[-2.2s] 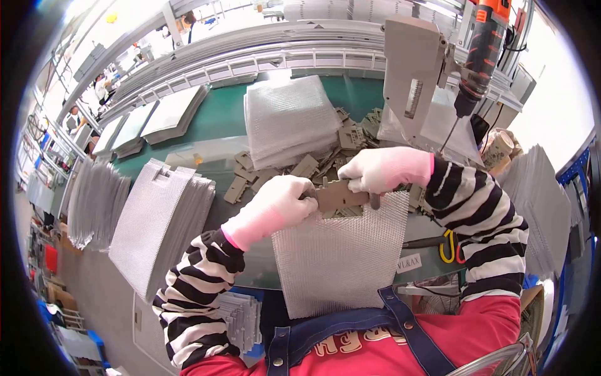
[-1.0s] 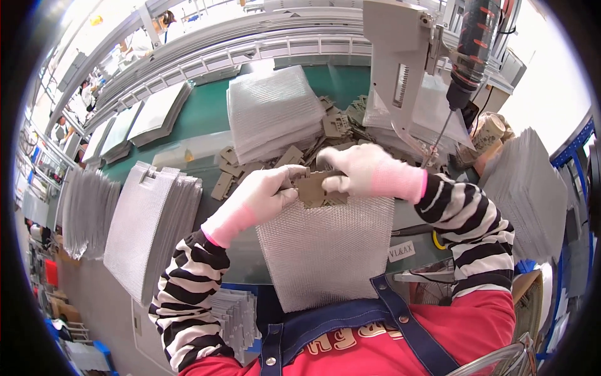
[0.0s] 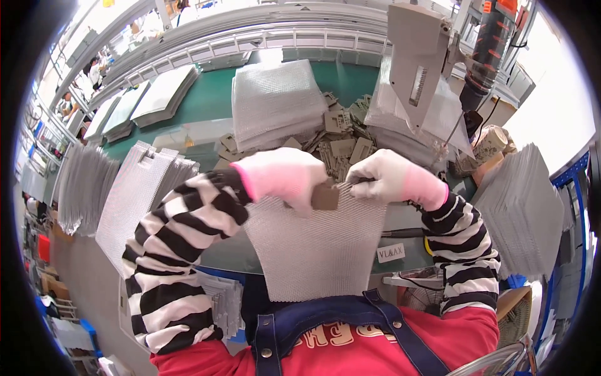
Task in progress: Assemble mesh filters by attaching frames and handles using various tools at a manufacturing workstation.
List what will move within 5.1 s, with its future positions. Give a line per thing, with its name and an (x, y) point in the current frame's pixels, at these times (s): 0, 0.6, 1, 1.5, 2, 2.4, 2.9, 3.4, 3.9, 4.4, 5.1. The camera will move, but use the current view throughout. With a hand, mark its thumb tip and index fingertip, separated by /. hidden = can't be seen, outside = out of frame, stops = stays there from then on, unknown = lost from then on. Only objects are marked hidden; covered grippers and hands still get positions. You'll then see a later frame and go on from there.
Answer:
silver mesh filter sheet: (315, 243) (314, 244) (310, 238) (309, 250) (308, 244) (307, 247) (310, 261) (318, 247) (319, 246) (310, 249) (320, 248)
beige plastic handle: (324, 196) (317, 206) (313, 190) (310, 199) (325, 204) (327, 210) (340, 227) (328, 205) (317, 204) (309, 213) (323, 206)
aluminium frame strip: hidden hidden hidden (247, 94) (267, 191) (272, 189) (283, 212) (304, 191) (318, 186) (309, 195) (323, 188)
left hand: (303, 215)/(301, 194) (261, 200)/(268, 179) (247, 191)/(248, 176) (235, 193)/(255, 192) (268, 199)/(269, 191) (264, 204)/(261, 185) (265, 217)/(254, 192) (275, 209)/(267, 183) (248, 216)/(241, 198) (240, 229)/(229, 212) (301, 207)/(299, 188)
right hand: (357, 191)/(353, 184) (329, 200)/(311, 185) (338, 25)/(333, 19) (310, 102)/(307, 90) (313, 190)/(296, 178) (326, 195)/(308, 181) (342, 212)/(319, 197) (338, 201)/(329, 185) (390, 186)/(387, 178) (391, 201)/(382, 185) (388, 195)/(385, 187)

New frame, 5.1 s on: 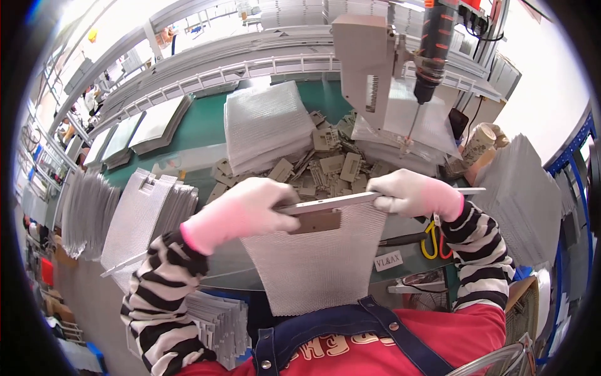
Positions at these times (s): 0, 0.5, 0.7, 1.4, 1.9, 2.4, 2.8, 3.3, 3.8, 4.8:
silver mesh filter sheet: (316, 261) (307, 271) (303, 277) (308, 264) (309, 263) (310, 261) (306, 264) (301, 265) (299, 255) (331, 250)
beige plastic handle: (316, 222) (317, 241) (323, 248) (311, 228) (300, 228) (293, 231) (300, 226) (281, 234) (286, 201) (348, 188)
aluminium frame strip: (315, 205) (303, 229) (305, 237) (305, 214) (299, 213) (326, 198) (300, 211) (284, 216) (284, 173) (347, 171)
left hand: (294, 224)/(292, 207) (240, 254)/(238, 244) (240, 261)/(238, 251) (258, 245)/(248, 231) (256, 244)/(249, 225) (328, 222)/(314, 213) (290, 237)/(276, 216) (265, 235)/(247, 228) (248, 208)/(238, 198) (269, 278)/(269, 276)
right hand: (378, 206)/(375, 198) (359, 225)/(334, 216) (367, 232)/(343, 222) (352, 217)/(339, 202) (369, 206)/(367, 197) (361, 204)/(359, 191) (366, 206)/(363, 196) (348, 207)/(346, 200) (379, 270)/(375, 255) (393, 274)/(392, 268)

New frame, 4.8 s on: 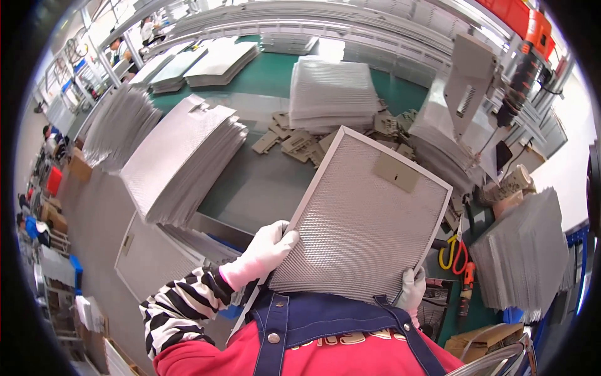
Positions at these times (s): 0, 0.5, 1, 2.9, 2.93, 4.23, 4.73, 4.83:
silver mesh filter sheet: (362, 226) (350, 225) (354, 123) (328, 235) (325, 239) (320, 249) stops
beige plastic handle: (395, 173) (383, 168) (404, 27) (264, 235) (259, 233) (246, 260) stops
aluminium frame strip: (399, 157) (385, 153) (282, 129) (245, 257) (244, 241) (233, 270) (239, 190) (238, 191)
left hand: (296, 233)/(294, 233) (276, 279)/(278, 278) (266, 203)/(269, 200) (270, 234)/(272, 216) (262, 194)/(258, 162) (356, 210)/(352, 198) (387, 215)/(375, 203) (384, 208)/(374, 198)
right hand: (408, 269)/(407, 264) (404, 264)/(404, 257) (399, 227)/(412, 212) (404, 214)/(400, 208) (400, 213)/(396, 208) (408, 212)/(406, 210) (400, 200)/(399, 209) (396, 203)/(398, 199)

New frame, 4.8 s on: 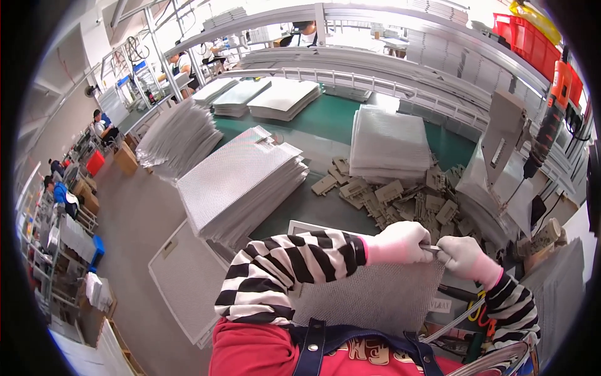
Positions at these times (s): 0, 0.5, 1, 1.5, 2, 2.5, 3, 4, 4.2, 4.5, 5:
silver mesh filter sheet: (364, 291) (361, 293) (345, 280) (415, 251) (409, 261) (421, 269) (418, 279) (411, 288) (403, 222) (352, 218) (363, 211)
beige plastic handle: (296, 290) (294, 287) (278, 303) (383, 292) (397, 314) (408, 313) (392, 313) (383, 318) (376, 298) (362, 262) (331, 188)
aluminium frame strip: (299, 225) (424, 254) (384, 222) (379, 296) (450, 290) (433, 220) (404, 227) (401, 243) (427, 180) (339, 200) (363, 184)
small mallet with yellow tip and black handle: (454, 292) (454, 292) (454, 292) (454, 292) (454, 292) (454, 292) (454, 292) (454, 292) (454, 292) (454, 292) (454, 249)
left hand: (428, 257)/(421, 248) (407, 275)/(411, 257) (382, 243)/(374, 235) (370, 214)/(374, 207) (364, 196)/(378, 187) (380, 155)/(376, 185) (385, 218)/(388, 210) (383, 264)/(383, 249) (428, 217)/(414, 150) (404, 267)/(399, 249) (430, 257)/(424, 233)
right hand: (439, 254)/(441, 250) (434, 266)/(437, 253) (408, 327)/(402, 338) (483, 260)/(478, 247) (461, 240)/(467, 217) (468, 250)/(458, 225) (419, 247)/(418, 234) (415, 266)/(417, 256) (421, 231)/(425, 220) (393, 286)/(398, 255) (454, 264)/(449, 245)

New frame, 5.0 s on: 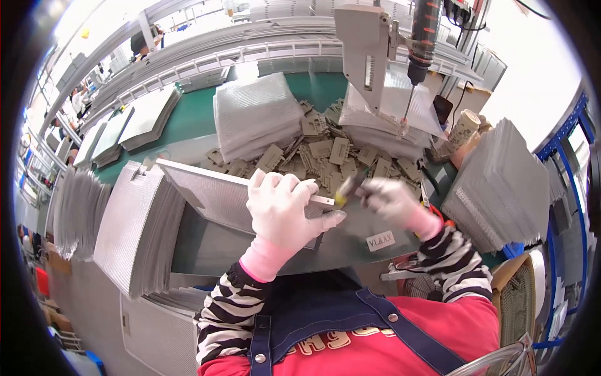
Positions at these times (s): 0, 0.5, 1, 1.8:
silver mesh filter sheet: (235, 202) (235, 197) (233, 198) (265, 191)
beige plastic handle: (192, 197) (191, 194) (189, 195) (213, 186)
aluminium frame strip: (221, 176) (222, 168) (218, 169) (253, 159)
small mallet with yellow tip and black handle: (362, 188) (362, 173) (360, 181) (392, 214)
orange and black electric screwdriver: (424, 38) (424, 38) (424, 38) (409, 27)
left hand: (333, 211)/(311, 192) (338, 216)/(313, 190) (338, 208)/(313, 184) (369, 198)/(354, 189)
right hand: (371, 201)/(355, 186) (378, 175)/(356, 168) (381, 185)/(348, 171) outside

